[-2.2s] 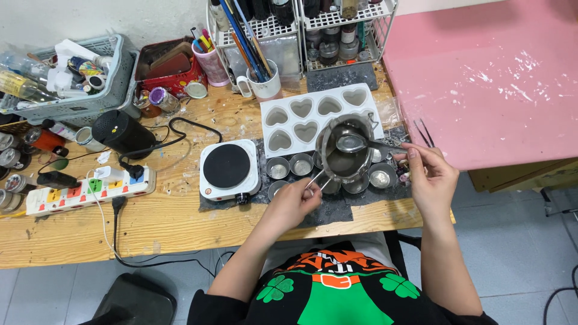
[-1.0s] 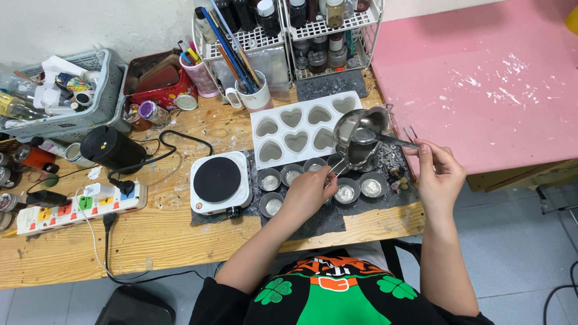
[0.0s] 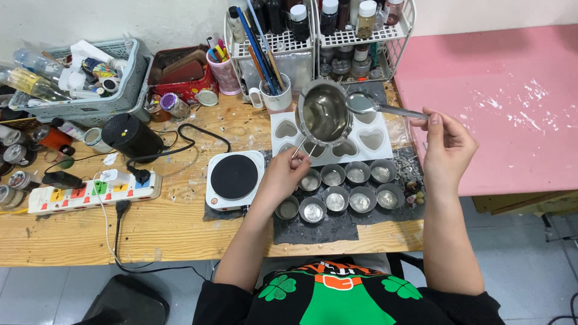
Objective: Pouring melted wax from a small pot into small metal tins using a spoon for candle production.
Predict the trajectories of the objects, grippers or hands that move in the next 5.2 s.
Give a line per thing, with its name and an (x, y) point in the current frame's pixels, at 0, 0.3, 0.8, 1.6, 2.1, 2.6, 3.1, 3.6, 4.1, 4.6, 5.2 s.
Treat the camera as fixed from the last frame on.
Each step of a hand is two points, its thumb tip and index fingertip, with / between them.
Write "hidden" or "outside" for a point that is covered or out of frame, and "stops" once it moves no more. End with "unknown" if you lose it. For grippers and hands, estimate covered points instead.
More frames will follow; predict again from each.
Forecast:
small steel melting pot with wire handle: (324, 113) (327, 127) (330, 125) (327, 103) (331, 92) (331, 92) (354, 95) (369, 115) (372, 115) (354, 102) (295, 92)
metal spoon: (385, 108) (386, 119) (388, 127) (360, 106) (355, 91) (357, 92) (376, 99) (394, 114) (398, 113) (380, 105) (328, 96)
left hand: (309, 160)/(307, 163) (313, 170)/(309, 169) (315, 167)/(308, 167) (310, 150)/(306, 147) (318, 132)/(312, 132) (317, 133)/(312, 134) (335, 135)/(329, 135) (345, 151)/(340, 147) (347, 150)/(340, 148) (333, 146)/(328, 143) (288, 134)/(282, 134)
right hand: (434, 115)/(425, 109) (429, 126)/(423, 120) (430, 135)/(423, 130) (396, 110)/(390, 105) (380, 93)/(375, 87) (383, 96)/(378, 90) (408, 101)/(402, 94) (425, 118)/(421, 112) (429, 120)/(425, 114) (416, 107)/(410, 103) (354, 91)/(350, 88)

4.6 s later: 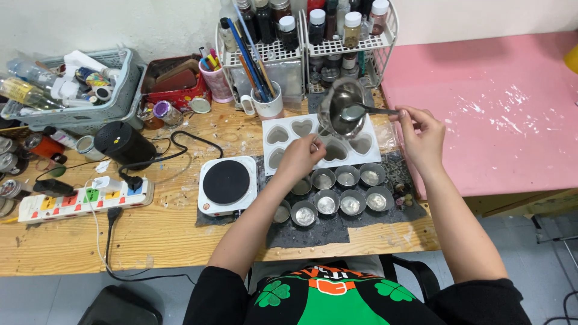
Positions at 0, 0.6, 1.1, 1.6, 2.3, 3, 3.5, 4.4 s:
small steel melting pot with wire handle: (343, 108) (288, 99) (292, 98) (277, 107) (275, 137) (279, 141) (281, 139) (264, 136)
metal spoon: (368, 110) (319, 102) (320, 104) (309, 107) (296, 132) (304, 140) (305, 141) (295, 142)
left hand: (324, 151)/(319, 148) (280, 140)/(275, 139) (282, 138)/(276, 137) (267, 147)/(262, 147) (259, 181)/(252, 182) (250, 193)/(251, 192) (251, 190)/(251, 190) (251, 180)/(243, 182)
right hand: (402, 112)/(397, 108) (343, 97)/(339, 94) (342, 98)/(339, 96) (336, 102)/(332, 100) (310, 133)/(305, 128) (315, 149)/(308, 141) (317, 150)/(309, 141) (321, 162)/(310, 156)

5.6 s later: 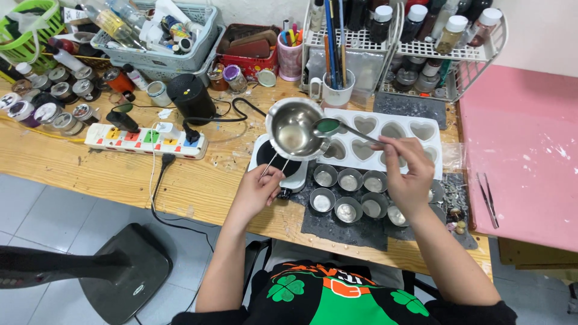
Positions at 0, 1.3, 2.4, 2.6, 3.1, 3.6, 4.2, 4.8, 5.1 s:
small steel melting pot with wire handle: (296, 129) (280, 147) (282, 142) stops
metal spoon: (349, 130) (294, 151) stops
left hand: (280, 173)/(283, 179) (251, 188)/(271, 187) (399, 250)/(401, 246) (400, 244)/(401, 235) (399, 245)/(406, 229) (394, 244)/(400, 230) (369, 250)/(371, 242) stops
right hand: (387, 144)/(380, 136) (396, 191)/(392, 179) (467, 237)/(472, 230) (454, 236)/(463, 226) (421, 225)/(447, 206) (422, 225)/(449, 204) (354, 219)/(363, 190) (344, 214)/(359, 193) (343, 215)/(364, 191)

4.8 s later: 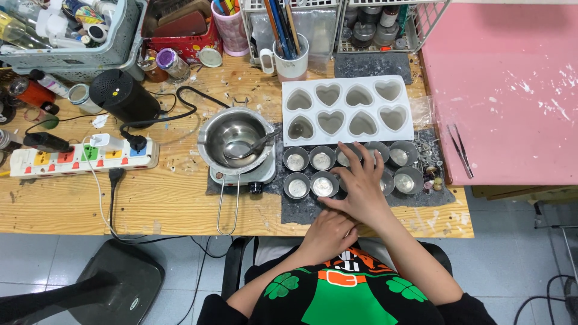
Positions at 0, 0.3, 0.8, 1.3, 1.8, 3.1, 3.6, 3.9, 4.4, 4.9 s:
left hand: (355, 232)/(355, 224) (355, 232)/(354, 224) (356, 227)/(360, 208) (359, 221)/(360, 201) (360, 221)/(361, 200) (363, 222)/(370, 208) (365, 221)/(371, 209) (365, 220)/(370, 209) (362, 221)/(367, 214) (363, 223)/(363, 219)
right hand: (323, 202)/(333, 176) (322, 204)/(338, 174) (395, 184)/(406, 171) (375, 199)/(391, 175) (375, 196)/(393, 173) (438, 188)/(445, 180) (432, 178)/(439, 171) (446, 179)/(453, 172) (457, 172)/(458, 167) (440, 150)/(441, 143)

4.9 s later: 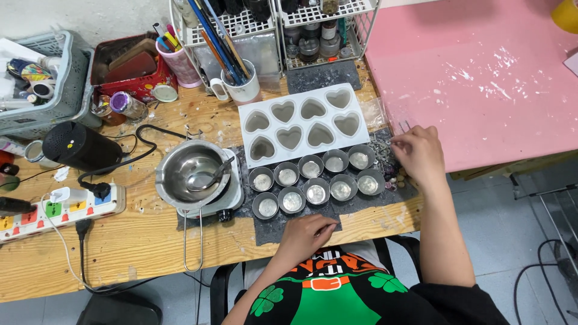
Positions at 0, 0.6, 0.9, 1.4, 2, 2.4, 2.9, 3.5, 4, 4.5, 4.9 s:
tiny metal wick tab: hidden hidden hidden hidden hidden (362, 183) (353, 196) hidden hidden hidden hidden
left hand: (334, 227)/(334, 224) (334, 226)/(335, 221) (333, 224)/(336, 216) (342, 224)/(343, 219) (370, 193)/(371, 175) (361, 191)/(359, 175) (350, 206)/(349, 190) (362, 187)/(363, 171) (368, 171)/(367, 157) (370, 146)/(370, 142) (364, 137)/(364, 137)
right hand: (396, 144)/(396, 138) (390, 147)/(392, 141) (396, 141)/(394, 135) (389, 142)/(389, 137) (389, 134)/(390, 131) (366, 185)/(367, 179) (361, 199)/(363, 193) (379, 154)/(380, 141) (382, 155)/(381, 144) (377, 161)/(376, 144) (386, 149)/(389, 144)

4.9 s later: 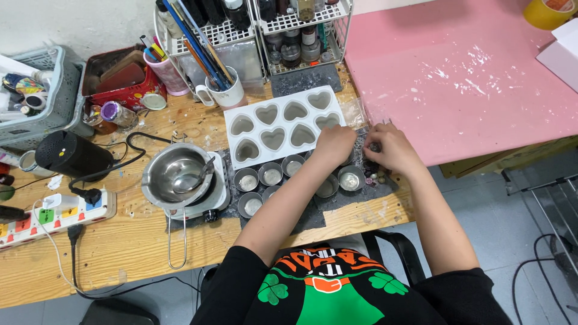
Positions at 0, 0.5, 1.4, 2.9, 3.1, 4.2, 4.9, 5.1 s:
tiny metal wick tab: hidden hidden hidden (378, 136) (379, 148) (310, 227) stops
left hand: (345, 142)/(346, 142) (350, 139)/(349, 140) (351, 140)/(352, 142) (375, 140)/(372, 137) (376, 154)/(374, 149) (309, 229)/(308, 227) (305, 229)/(301, 223) (306, 230)/(301, 222)
right hand: (366, 152)/(369, 147) (366, 149)/(367, 141) (371, 146)/(371, 141) (382, 143)/(384, 135) (383, 155)/(382, 146) (313, 230)/(318, 227) (311, 231)/(312, 224) (313, 229)/(313, 223)

